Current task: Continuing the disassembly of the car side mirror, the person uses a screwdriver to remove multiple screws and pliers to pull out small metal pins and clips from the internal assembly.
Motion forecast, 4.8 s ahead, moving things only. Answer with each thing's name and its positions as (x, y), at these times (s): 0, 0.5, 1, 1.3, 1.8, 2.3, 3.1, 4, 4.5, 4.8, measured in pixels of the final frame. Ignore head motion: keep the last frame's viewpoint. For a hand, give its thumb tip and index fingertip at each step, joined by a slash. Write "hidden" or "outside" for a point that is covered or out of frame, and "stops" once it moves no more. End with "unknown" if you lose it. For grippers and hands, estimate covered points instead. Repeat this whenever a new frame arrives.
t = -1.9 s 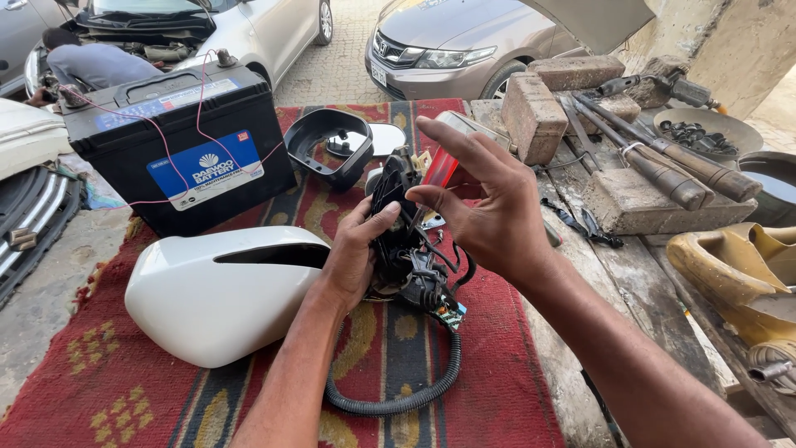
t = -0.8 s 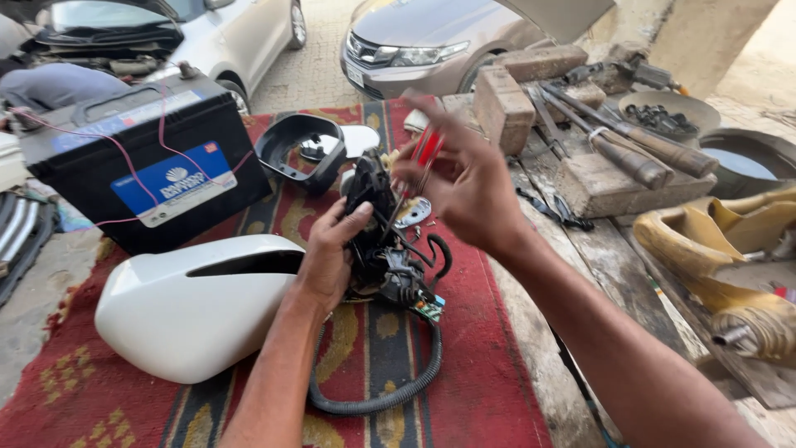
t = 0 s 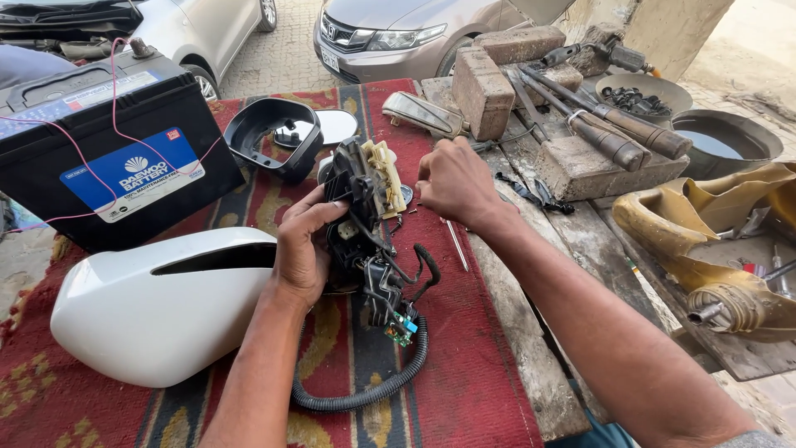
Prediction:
black side mirror internal assembly with cable: (361, 218) (359, 215) (357, 220) (353, 224) (361, 225) (366, 219) (371, 218) (375, 215) stops
red-handled screwdriver: (449, 230) (449, 230) (449, 230) (449, 230) (449, 230) (449, 230) (491, 84) (423, 160) (420, 159) (421, 152)
left hand: (342, 208)/(349, 187) (343, 203)/(351, 185) (349, 200)/(355, 183) (348, 200)/(353, 184) (348, 193)/(344, 186) (355, 194)/(353, 194) (356, 197)/(350, 202) (343, 191)/(339, 196) (341, 191)/(340, 194) (348, 191)/(348, 194)
right hand: (422, 185)/(419, 185) (409, 210)/(409, 206) (386, 174)/(375, 168) (354, 227)/(361, 222) (366, 194)/(363, 186) (379, 164)/(371, 142) (476, 86)/(484, 71) (441, 167)/(435, 144) (434, 170)/(431, 149) (436, 158)/(430, 141)

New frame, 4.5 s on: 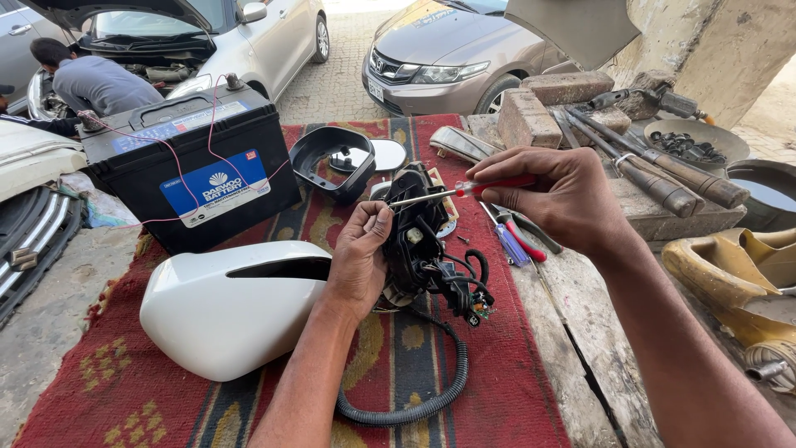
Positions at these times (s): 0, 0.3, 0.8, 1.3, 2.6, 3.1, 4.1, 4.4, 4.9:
black side mirror internal assembly with cable: (417, 236) (420, 237) (422, 237) (426, 239) (430, 263) (439, 223) stops
red-handled screwdriver: (465, 188) (467, 182) (476, 170) (465, 152) (395, 236) (389, 261) (413, 250) stops
left hand: (385, 213)/(384, 216) (392, 213)/(391, 216) (403, 217)/(398, 220) (408, 219)/(401, 226) (349, 198)/(415, 208) (338, 203)/(425, 203) (350, 193)/(426, 203) (390, 247)/(403, 244) (383, 284)/(403, 286)
right hand: (478, 199)/(477, 180) (482, 188)/(477, 172) (481, 179)/(470, 126) (446, 164)/(490, 64) (401, 255)/(393, 248) (403, 283)/(410, 266) (416, 262)/(414, 261) stops

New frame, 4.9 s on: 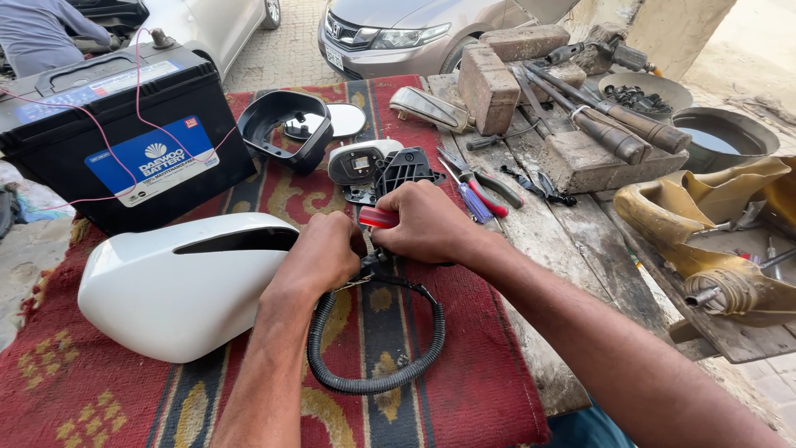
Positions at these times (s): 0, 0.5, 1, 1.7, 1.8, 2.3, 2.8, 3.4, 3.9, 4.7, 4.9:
black side mirror internal assembly with cable: (400, 189) (400, 189) (400, 189) (400, 189) (400, 189) (400, 189) (393, 213) (355, 203) (346, 205) (351, 228) (349, 226)
red-handled screwdriver: (377, 218) (378, 218) (385, 221) (407, 186) (402, 187) (421, 179) (443, 166) (382, 225) (396, 209) (468, 226) (467, 217)
left hand: (345, 258)/(367, 259) (352, 252)/(358, 255) (356, 253)/(356, 257) (370, 196)/(367, 191) (369, 194)/(367, 191) (372, 185)/(369, 196) (385, 203)/(372, 188) (324, 161)/(363, 157) (283, 160)/(354, 156) (293, 164)/(348, 177) (296, 163)/(346, 178)
right hand: (374, 229)/(380, 233) (372, 233)/(381, 233) (374, 236)/(381, 234) (383, 202)/(378, 196) (381, 204)/(379, 194) (393, 197)/(400, 196) (405, 192)/(412, 193) (373, 237)/(379, 236) (375, 224)/(374, 220) (419, 201)/(424, 204) (444, 179)/(451, 173)

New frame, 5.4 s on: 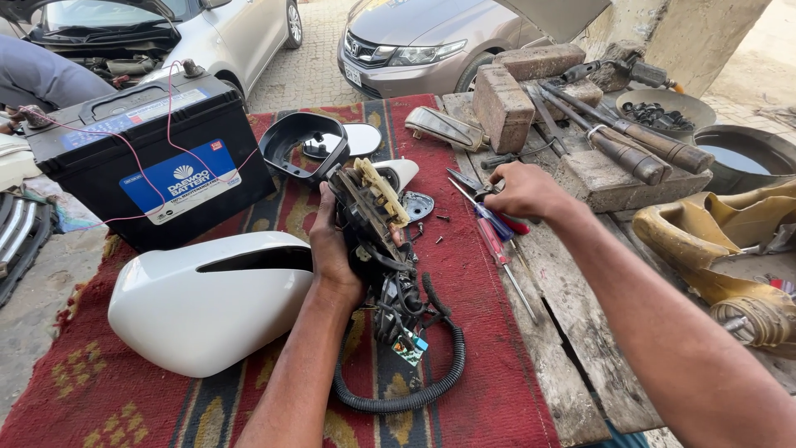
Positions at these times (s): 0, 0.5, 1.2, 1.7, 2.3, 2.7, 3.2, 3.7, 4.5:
black side mirror internal assembly with cable: (373, 234) (374, 238) (375, 233) (364, 232) (380, 241) (397, 238) (381, 223) (383, 222) (390, 239)
needle-nose pliers with red and black handles: (484, 195) (482, 183) (490, 173) (478, 204) (484, 187) (505, 181) (534, 180) (530, 180) (494, 172)
left hand: (326, 174)/(373, 184) (328, 173)/(379, 187) (328, 171)/(372, 185) (303, 167)/(362, 181) (351, 166)/(343, 197) (395, 197)/(344, 202) (423, 231)/(417, 213) (434, 226)/(431, 216) (388, 202)/(386, 201)
right hand: (482, 199)/(491, 185) (502, 193)/(494, 196) (485, 189)/(495, 181) (497, 196)/(462, 198) (486, 203)/(467, 191) (483, 206)/(471, 183) (488, 206)/(474, 183) (489, 207)/(474, 184) (476, 206)/(458, 179)

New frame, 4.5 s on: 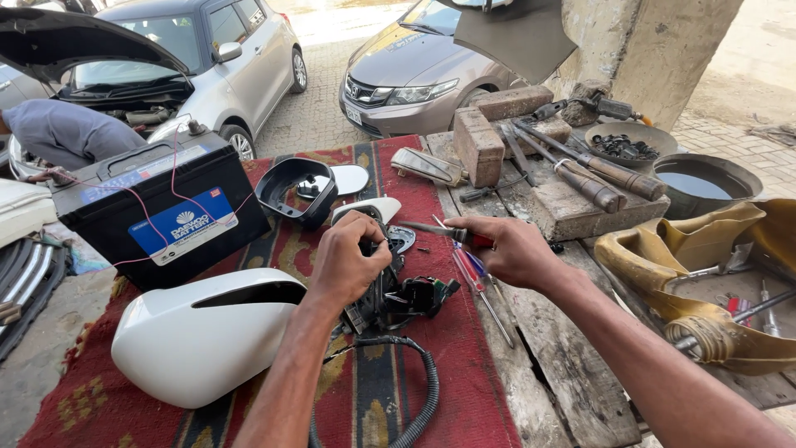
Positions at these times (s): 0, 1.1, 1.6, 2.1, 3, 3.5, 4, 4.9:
black side mirror internal assembly with cable: (383, 284) (380, 285) (378, 281) (375, 281) (376, 282) (378, 277) (361, 259) (361, 257)
needle-nose pliers with red and black handles: (458, 234) (449, 256) (450, 255) (448, 256) (448, 259) (460, 249) (442, 225) (408, 274)
left hand: (382, 246)/(381, 245) (378, 254)/(376, 257) (385, 253)/(385, 248) (380, 247)/(385, 242) (378, 249)/(384, 247) (379, 243)/(337, 243) (341, 239)/(341, 226) (332, 241)/(349, 211)
right hand: (467, 247)/(448, 222) (454, 273)/(437, 263) (451, 274)/(439, 258) (449, 277)/(446, 272) (448, 276)/(458, 279) (459, 267)/(466, 261) (462, 245)/(444, 222) (433, 293)/(446, 283)

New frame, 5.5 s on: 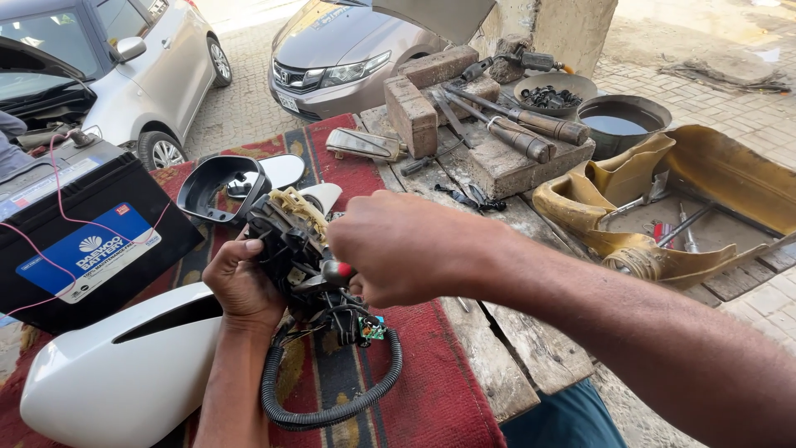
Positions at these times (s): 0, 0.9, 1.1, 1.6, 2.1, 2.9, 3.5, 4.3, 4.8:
black side mirror internal assembly with cable: (298, 253) (299, 256) (298, 255) (318, 248) (326, 249) (332, 247) stops
needle-nose pliers with red and black handles: (333, 273) (358, 275) (367, 273) (364, 220) (372, 224) (381, 229) (394, 217) stops
left hand: (257, 243)/(274, 203) (256, 250)/(277, 207) (256, 247)/(277, 204) (291, 221)/(262, 195) (316, 220)/(307, 207) (313, 222)/(315, 213) (309, 223)/(310, 221) stops
right hand: (364, 287)/(366, 273) (378, 285)/(363, 273) (388, 282)/(370, 266) (380, 233)/(371, 226) (385, 234)/(379, 230) (395, 231)/(389, 239) (412, 222)/(404, 219) (401, 243)/(420, 256) (380, 215)/(415, 245)

